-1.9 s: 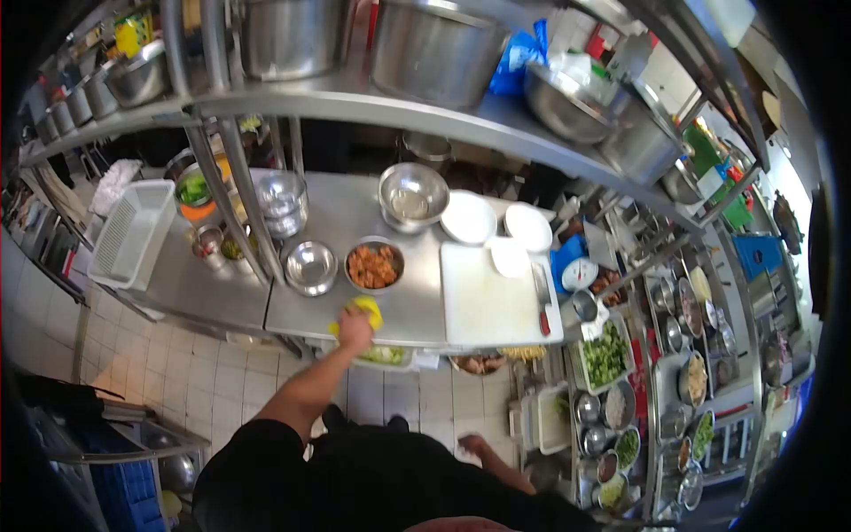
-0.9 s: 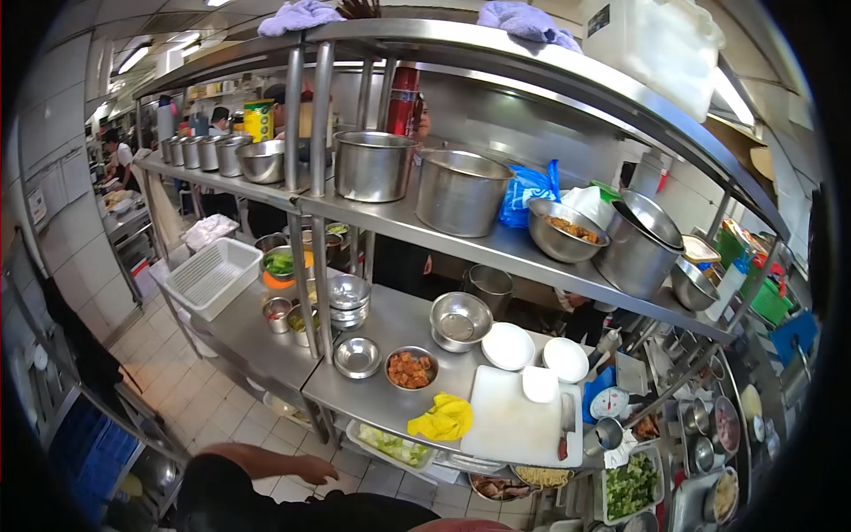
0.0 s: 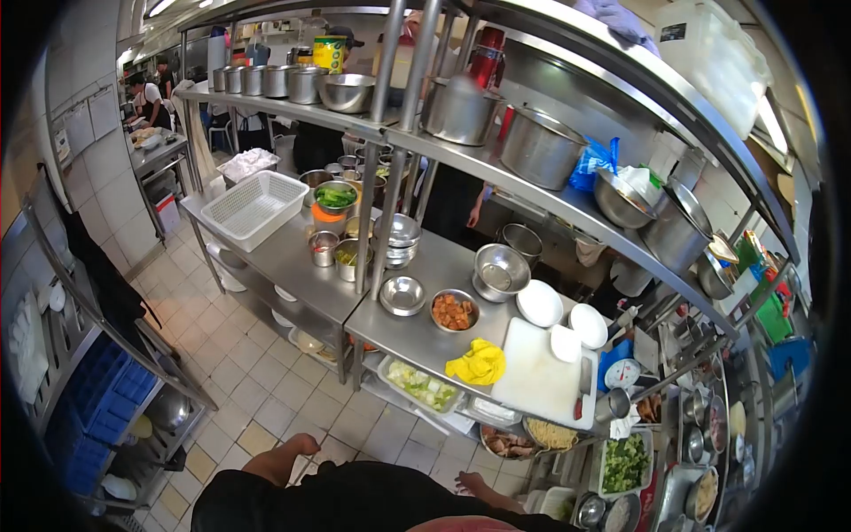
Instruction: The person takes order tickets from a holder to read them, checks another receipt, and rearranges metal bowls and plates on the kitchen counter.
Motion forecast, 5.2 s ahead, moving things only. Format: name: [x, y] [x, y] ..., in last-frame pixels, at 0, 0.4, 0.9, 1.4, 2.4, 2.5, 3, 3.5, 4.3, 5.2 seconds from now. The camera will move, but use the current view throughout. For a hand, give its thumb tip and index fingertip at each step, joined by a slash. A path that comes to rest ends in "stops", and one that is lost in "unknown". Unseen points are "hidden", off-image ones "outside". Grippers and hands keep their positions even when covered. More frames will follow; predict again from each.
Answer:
left hand: [319, 448]/[314, 447] [283, 462]/[276, 462] [298, 444]/[297, 445] [300, 447]/[298, 446] [305, 451]/[304, 450] [308, 451]/[305, 449] [297, 454]/[296, 454] [289, 452]/[287, 452] [285, 456]/[282, 456] [356, 490]/[353, 488]
right hand: [460, 475]/[454, 480] [425, 484]/[424, 487] [426, 492]/[425, 492] [456, 482]/[457, 478] [449, 479]/[449, 482] [441, 473]/[442, 474] [433, 492]/[434, 495] [419, 500]/[421, 502] [424, 506]/[424, 507] outside

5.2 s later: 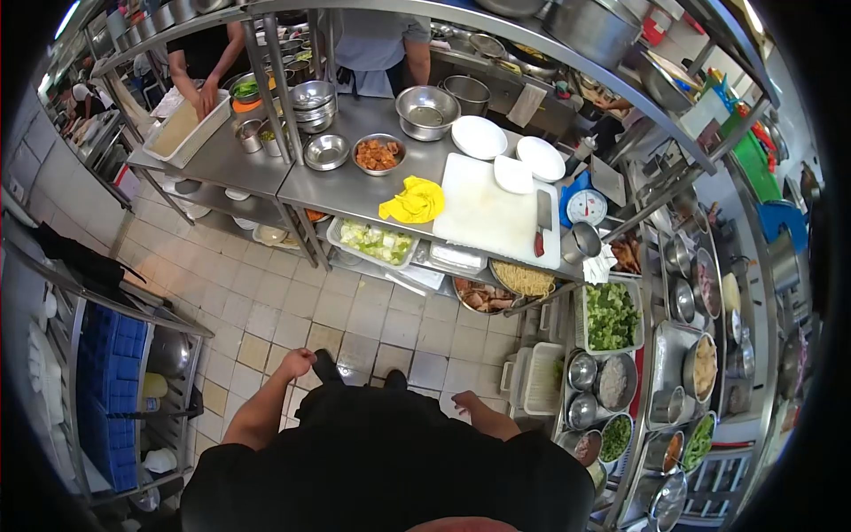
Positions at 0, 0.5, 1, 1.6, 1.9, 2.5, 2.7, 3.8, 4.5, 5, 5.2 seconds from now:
left hand: [313, 360]/[313, 359] [292, 394]/[297, 394] [292, 355]/[290, 359] [259, 328]/[262, 329] [265, 332]/[269, 334] [307, 356]/[305, 357] [342, 352]/[338, 349] [317, 343]/[316, 342] [279, 344]/[280, 345] [328, 409]/[328, 410] [328, 421]/[334, 412]
right hand: [449, 399]/[452, 402] [434, 366]/[434, 369] [427, 370]/[427, 381] [395, 362]/[398, 367] [403, 367]/[405, 379] [469, 355]/[466, 352] [466, 353]/[464, 354] [456, 358]/[457, 356] [388, 332]/[390, 334] [442, 343]/[442, 348] [458, 343]/[459, 346]

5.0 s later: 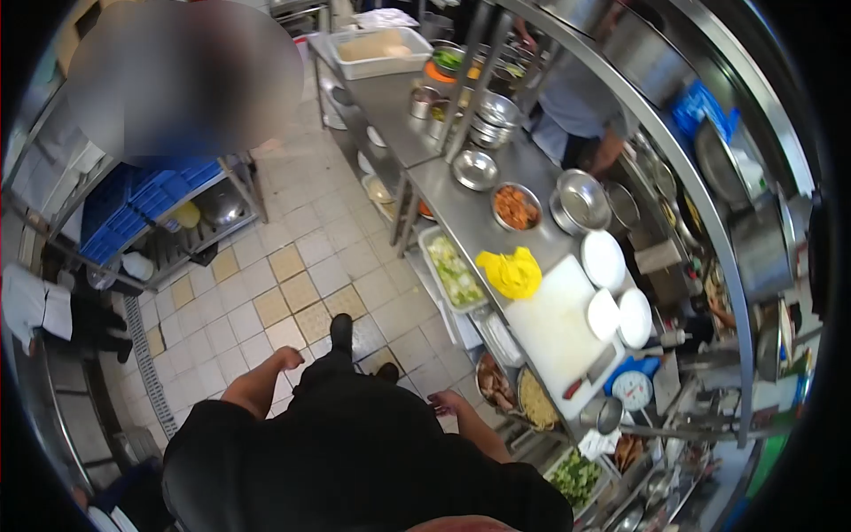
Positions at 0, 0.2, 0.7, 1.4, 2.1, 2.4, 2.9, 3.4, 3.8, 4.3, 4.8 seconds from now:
left hand: [300, 363]/[298, 363] [291, 372]/[302, 369] [331, 324]/[330, 322] [318, 325]/[316, 326] [358, 371]/[361, 370] [359, 378]/[359, 376] [389, 361]/[384, 358] [332, 350]/[324, 350] [341, 336]/[341, 332] [338, 349]/[336, 348] [369, 395]/[365, 392]
right hand: [431, 397]/[428, 400] [443, 405]/[441, 409] [438, 395]/[436, 396] [654, 408]/[667, 403] [744, 307]/[751, 310] [744, 312]/[751, 309] [743, 313]/[751, 311] [740, 310]/[751, 307] [736, 311]/[751, 303] [738, 320]/[754, 313] [739, 328]/[754, 320]

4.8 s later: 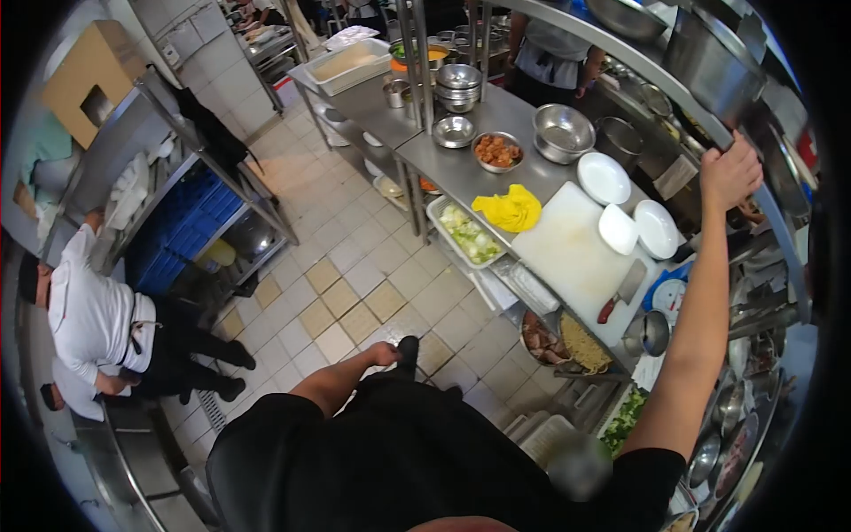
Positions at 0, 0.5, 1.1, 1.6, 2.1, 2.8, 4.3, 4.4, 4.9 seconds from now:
left hand: [400, 357]/[398, 357] [380, 369]/[378, 359] [397, 340]/[397, 335] [393, 301]/[395, 297] [384, 314]/[385, 309] [379, 367]/[392, 354] [336, 325]/[331, 300] [356, 302]/[346, 284] [377, 328]/[368, 325]

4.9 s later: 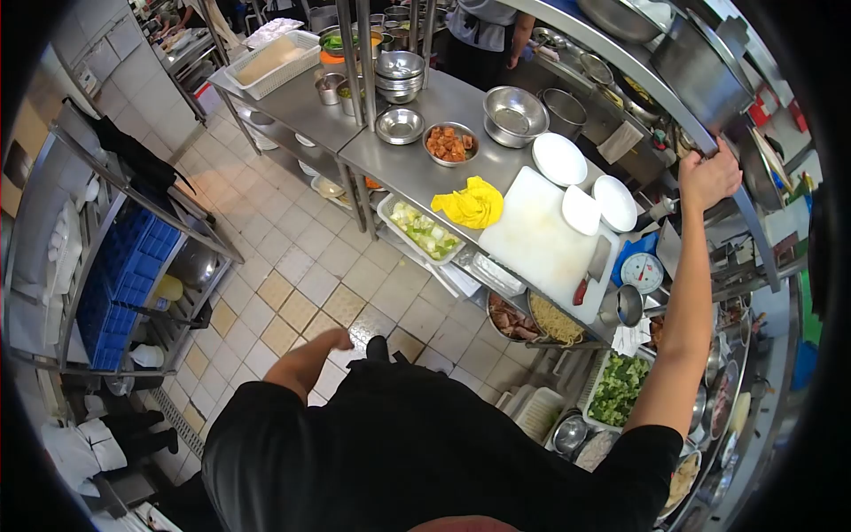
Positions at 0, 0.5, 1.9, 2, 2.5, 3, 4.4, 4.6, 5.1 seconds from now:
left hand: [355, 349]/[343, 346] [335, 335]/[334, 334] [342, 337]/[342, 337] [343, 338]/[342, 337] [331, 346]/[338, 345] stops

